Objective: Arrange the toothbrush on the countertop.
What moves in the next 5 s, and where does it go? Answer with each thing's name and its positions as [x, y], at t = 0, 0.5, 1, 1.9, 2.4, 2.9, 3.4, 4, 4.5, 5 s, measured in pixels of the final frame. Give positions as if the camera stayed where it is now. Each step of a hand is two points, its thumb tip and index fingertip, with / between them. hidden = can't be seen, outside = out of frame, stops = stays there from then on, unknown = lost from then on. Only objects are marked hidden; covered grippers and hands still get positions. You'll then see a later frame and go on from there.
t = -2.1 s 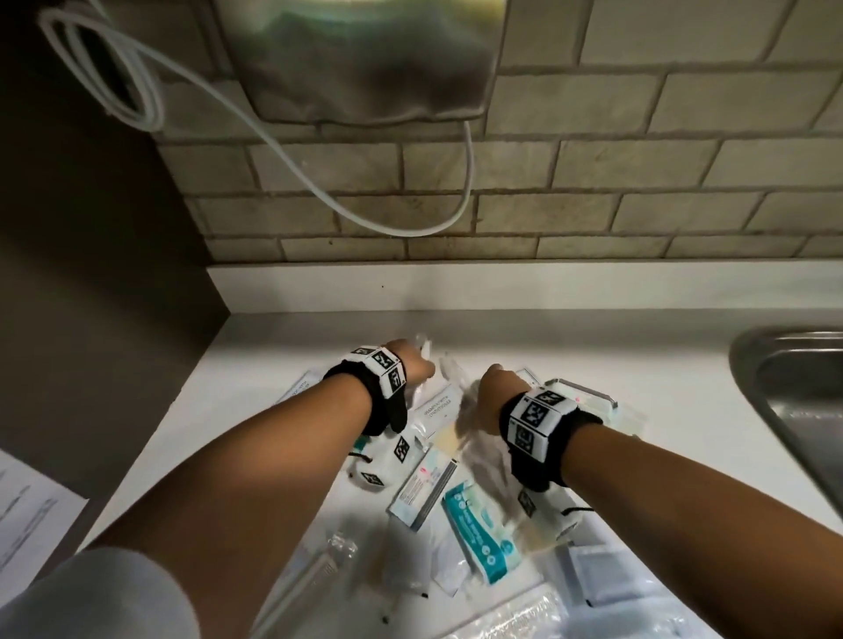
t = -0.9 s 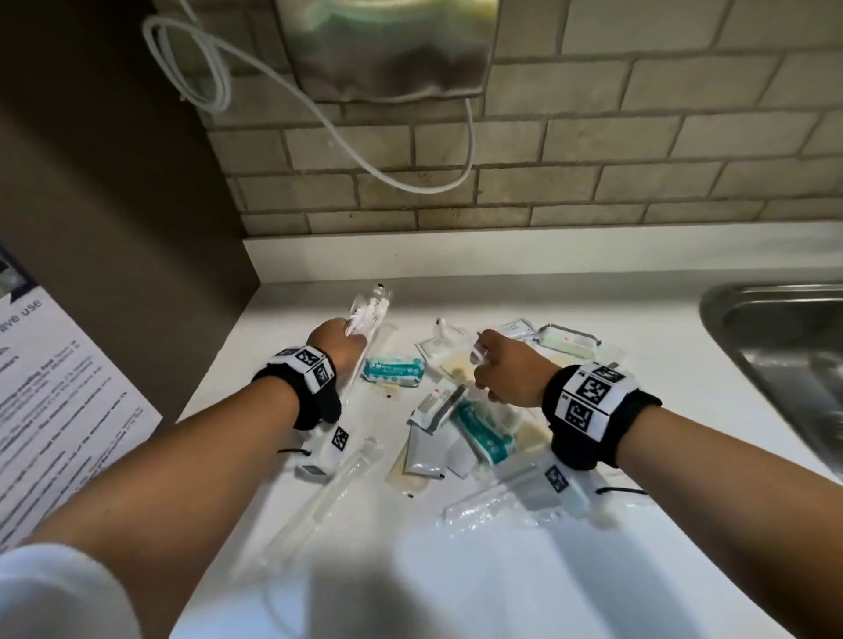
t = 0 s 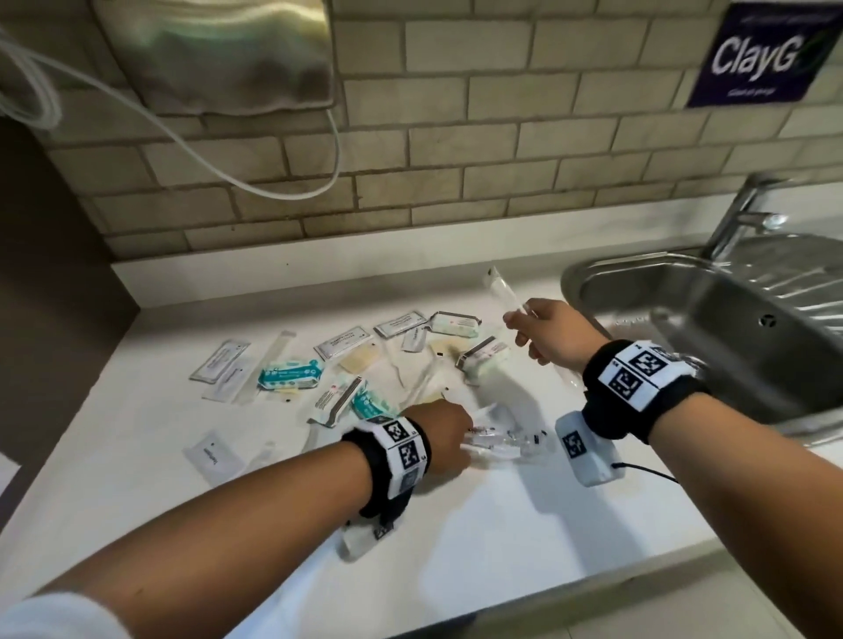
bunch of wrapped toothbrushes: [498, 441] [377, 338] [352, 352] [412, 324] [197, 331] [72, 377] [129, 367] [188, 389] [205, 404] [176, 414]
teal mini wipes pack: [290, 375] [290, 375] [290, 375] [290, 375] [269, 369] hidden hidden hidden hidden hidden
left hand: [471, 453]/[460, 441] [386, 349]/[382, 346] [371, 356]/[370, 357] [441, 322]/[414, 300] [227, 322]/[212, 291] [101, 368]/[81, 346] [152, 362]/[140, 337] [199, 389]/[195, 384] [211, 387]/[192, 388] [141, 388]/[123, 411]
right hand: [505, 313]/[514, 331] [432, 376]/[447, 383] [415, 340]/[423, 343] [469, 317]/[471, 311] [255, 385]/[252, 367] [183, 463]/[189, 397] [285, 421]/[271, 389] [205, 382]/[226, 361] [224, 383]/[247, 351] [155, 417]/[157, 383]

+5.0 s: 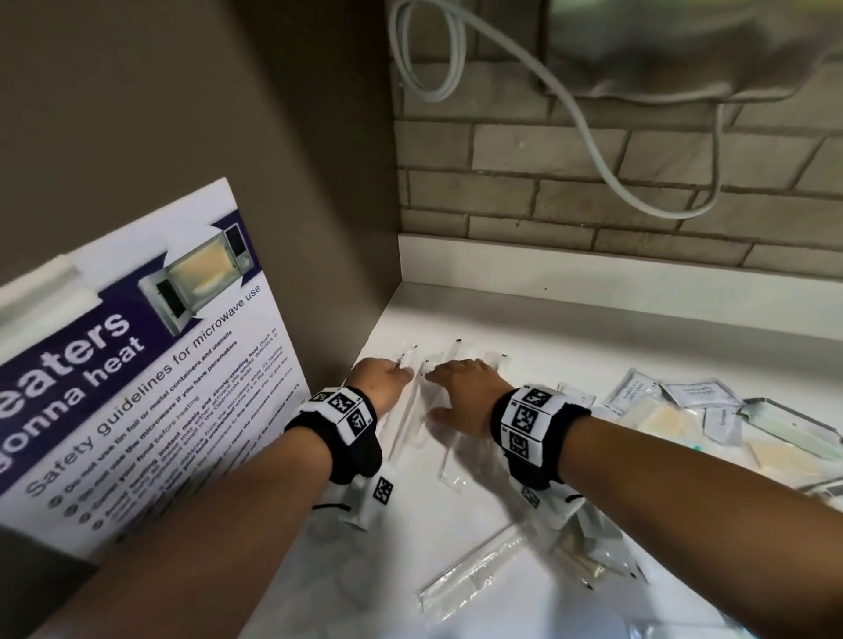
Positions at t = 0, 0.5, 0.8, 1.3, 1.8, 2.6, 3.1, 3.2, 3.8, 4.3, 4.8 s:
bunch of wrapped toothbrushes: [437, 411] [425, 409] [424, 392] [413, 388] [423, 392] [419, 375] [413, 371] [412, 371] [447, 389] [434, 383] [438, 388]
left hand: [410, 370]/[397, 391] [401, 378]/[395, 369] [393, 406]/[388, 392] [383, 388]/[387, 375] [375, 386]/[385, 376] [363, 382]/[375, 367] [365, 382]/[379, 350] [366, 376]/[380, 346] [431, 399]/[458, 381] [415, 401]/[419, 395] [448, 408]/[446, 380]
right hand: [425, 410]/[426, 371] [422, 398]/[432, 388] [392, 425]/[411, 408] [413, 402]/[414, 380] [417, 431]/[416, 392] [399, 420]/[404, 375] [398, 419]/[399, 374] [398, 418]/[397, 373] [442, 454]/[469, 423] [444, 435]/[449, 401] [489, 438]/[494, 385]

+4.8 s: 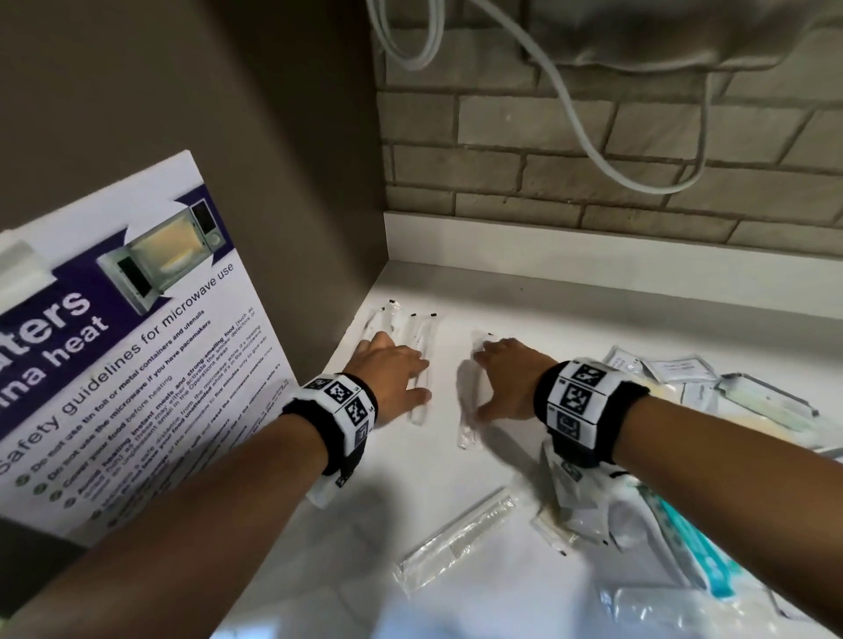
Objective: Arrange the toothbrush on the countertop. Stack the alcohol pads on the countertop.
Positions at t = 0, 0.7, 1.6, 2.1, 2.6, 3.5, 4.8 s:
bunch of wrapped toothbrushes: [421, 366] [426, 367] [400, 360] [401, 359] [407, 352] [408, 357] [398, 360]
left hand: [432, 386]/[431, 359] [436, 405]/[434, 373] [381, 376]/[388, 354] [377, 379]/[383, 360] [350, 380]/[356, 371] [486, 360]/[483, 350] [610, 339]/[600, 307]
right hand: [471, 415]/[478, 363] [454, 433]/[472, 376] [389, 402]/[405, 365] [397, 406]/[408, 367] [365, 407]/[368, 356] [528, 361]/[516, 344] [678, 347]/[674, 334]

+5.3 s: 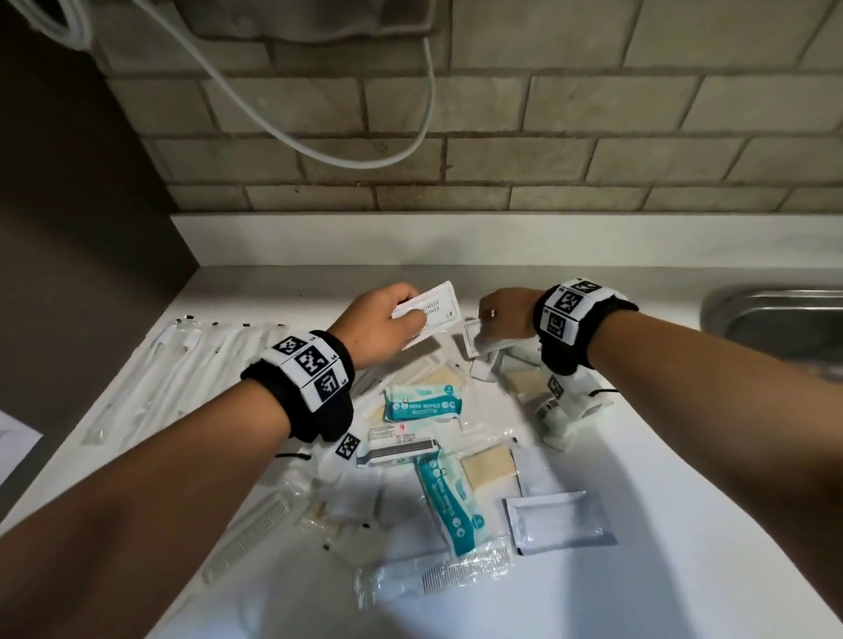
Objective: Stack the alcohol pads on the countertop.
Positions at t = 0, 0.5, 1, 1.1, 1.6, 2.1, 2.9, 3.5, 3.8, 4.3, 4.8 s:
stack of white printed sachets: [428, 312] [439, 342] [404, 352] [404, 354] [440, 354] [497, 381] [474, 371] [422, 379] [441, 400] [371, 353] [285, 346]
plain white sachet: [558, 522] [558, 522] [558, 522] [558, 522] [558, 522] [558, 522] [554, 525] [527, 443] [483, 414] hidden hidden
left hand: [419, 314]/[424, 317] [431, 343]/[437, 344] [405, 351]/[402, 335] [402, 346]/[404, 335] [422, 331]/[443, 321] [462, 377]/[485, 352] [459, 369]/[462, 337] [407, 379]/[407, 324] [412, 392]/[431, 352] [368, 335]/[366, 307] [273, 334]/[270, 309]
right hand: [484, 344]/[489, 332] [471, 351]/[493, 335] [468, 314]/[483, 310] [459, 319]/[470, 312] [439, 354]/[446, 340] [502, 359]/[512, 341] [561, 530]/[545, 460] [538, 437]/[534, 443] [488, 402]/[492, 390] [380, 338]/[412, 336] [329, 477]/[326, 405]

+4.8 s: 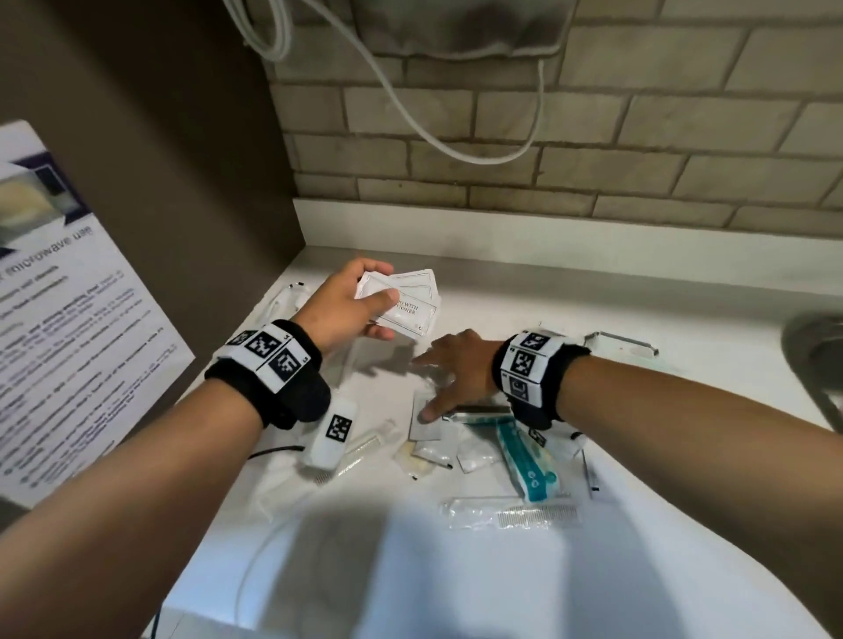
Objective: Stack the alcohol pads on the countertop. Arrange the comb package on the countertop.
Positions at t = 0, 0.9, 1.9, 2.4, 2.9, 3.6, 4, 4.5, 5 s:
stack of white printed sachets: [402, 303] [436, 327] [444, 368] [443, 370] [435, 360] [439, 314] stops
white and grey wipes pack: [477, 414] [533, 455] stops
left hand: [395, 291]/[394, 271] [433, 319]/[430, 294] [414, 367]/[425, 357] [417, 370]/[425, 362] [422, 356]/[417, 336] [430, 306]/[411, 291] [426, 303]/[409, 292] [426, 297]/[407, 291] [491, 456]/[467, 408]
right hand: [424, 418]/[418, 365] [444, 355]/[469, 302] [449, 369]/[456, 353] [464, 375]/[464, 370] [459, 366]/[463, 355] [461, 319]/[459, 320] [460, 316]/[463, 316] [458, 312]/[467, 304] [506, 409]/[501, 398]

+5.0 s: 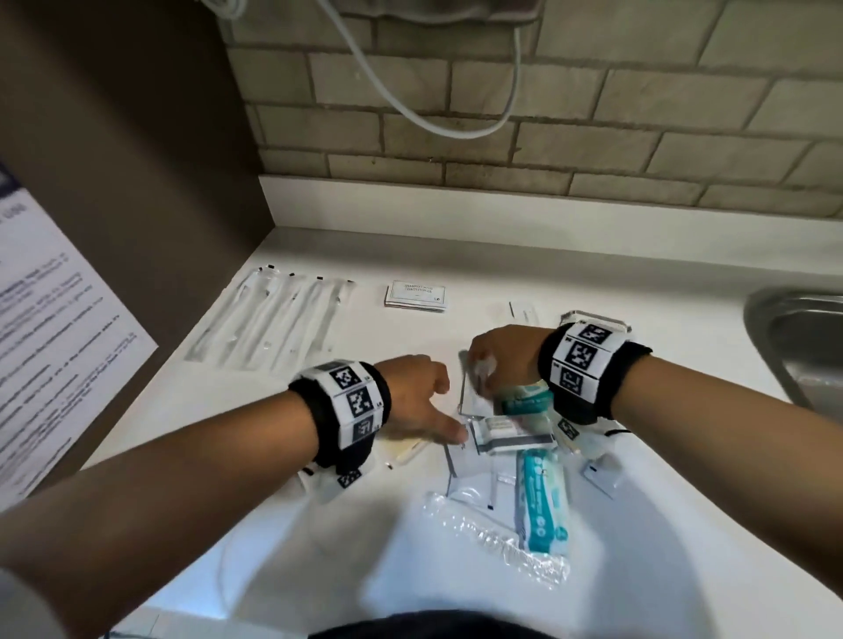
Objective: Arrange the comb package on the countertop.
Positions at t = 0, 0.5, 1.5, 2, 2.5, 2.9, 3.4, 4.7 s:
bunch of white toothpaste sachets: [464, 455] [454, 420] [457, 356] [483, 365] [492, 358] [480, 357] [475, 353] [475, 321]
teal mini wipes pack: [541, 501] [541, 501] [541, 501] [580, 513] [578, 519] stops
white and grey wipes pack: [512, 432] [512, 432] [490, 436] [568, 431] [577, 433] [584, 435] [594, 438] [594, 438]
left hand: [471, 437]/[447, 390] [468, 435]/[460, 394] [457, 357]/[458, 334] [483, 366]/[492, 351] [493, 354]/[497, 338] [479, 353]/[485, 338] [468, 351]/[476, 333] [473, 315]/[478, 301]
right hand: [486, 390]/[480, 379] [496, 361]/[489, 351] [489, 460]/[491, 407] [580, 464]/[555, 416] [512, 492]/[508, 450] [520, 477]/[510, 460] [560, 400]/[559, 396] [529, 327]/[522, 311]

